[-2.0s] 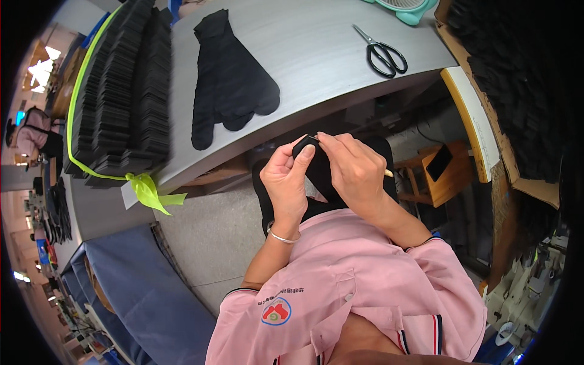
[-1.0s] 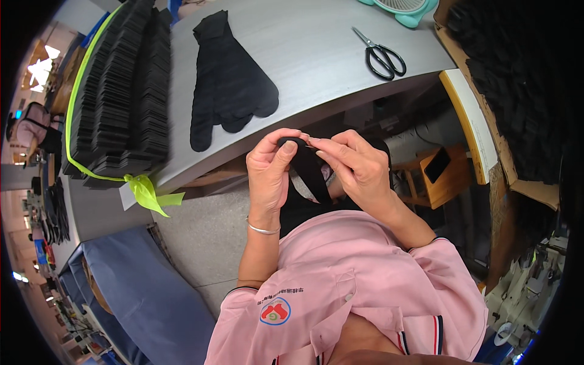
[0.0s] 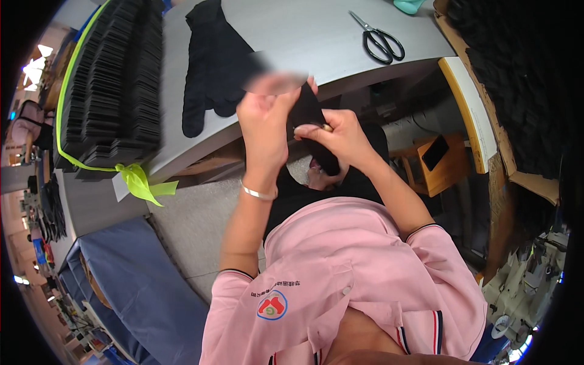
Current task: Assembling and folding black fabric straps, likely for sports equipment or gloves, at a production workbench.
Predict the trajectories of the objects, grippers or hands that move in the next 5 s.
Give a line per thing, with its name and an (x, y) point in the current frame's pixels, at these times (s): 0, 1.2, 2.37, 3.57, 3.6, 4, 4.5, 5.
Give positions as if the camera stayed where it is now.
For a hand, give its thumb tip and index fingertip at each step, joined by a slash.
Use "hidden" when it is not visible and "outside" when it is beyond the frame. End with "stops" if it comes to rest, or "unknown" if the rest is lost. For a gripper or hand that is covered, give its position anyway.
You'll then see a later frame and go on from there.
padded black fabric strap: (311, 120) (311, 102) (329, 84) hidden hidden hidden hidden hidden
wooden-handled awl: (327, 128) (352, 164) hidden hidden hidden hidden (338, 84) (352, 104)
flat black fabric sleeve: (235, 53) (235, 53) (235, 53) (235, 53) (235, 53) (235, 53) (236, 52) (273, 53)
left hand: (295, 82)/(296, 77) (305, 41)/(280, 24) (315, 112)/(302, 101) (188, 80)/(177, 74) (197, 73)/(185, 69) (237, 60)/(206, 55) (236, 87)/(202, 81) (307, 50)/(282, 35)
right hand: (301, 133)/(303, 130) (333, 167)/(334, 174) (355, 151)/(360, 157) (412, 273)/(419, 267) (417, 272)/(424, 264) (403, 156)/(402, 153) (301, 78)/(300, 63) (323, 96)/(325, 82)

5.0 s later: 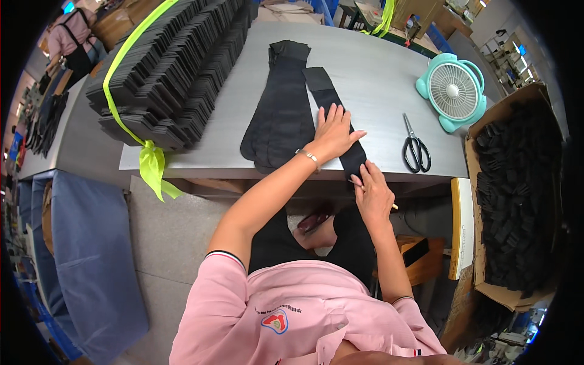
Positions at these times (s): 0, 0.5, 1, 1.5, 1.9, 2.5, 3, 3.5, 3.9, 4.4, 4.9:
wooden-handled awl: (376, 195) (386, 162) (394, 132) stops
dark gray foam strip: hidden hidden hidden hidden hidden (467, 200) (356, 204) (390, 240) (386, 235) (378, 225) (368, 222)
left hand: (361, 133)/(345, 108) (354, 151)/(346, 121) (348, 147)/(342, 118) (344, 144)/(340, 118) (347, 142)/(342, 117) (386, 192)/(384, 165) (337, 156)/(338, 152) (354, 211)/(367, 196) (347, 173)/(351, 166) (339, 180)/(340, 168) (336, 182)/(335, 171)
right hand: (356, 178)/(363, 168) (373, 138)/(378, 123) (404, 143)/(407, 132) (526, 242)/(530, 239) (531, 241)/(537, 243) (436, 240)/(440, 228) (396, 249)/(404, 235) (393, 199)/(391, 194) (372, 199)/(374, 186) (352, 187)/(360, 165) (346, 187)/(355, 165)

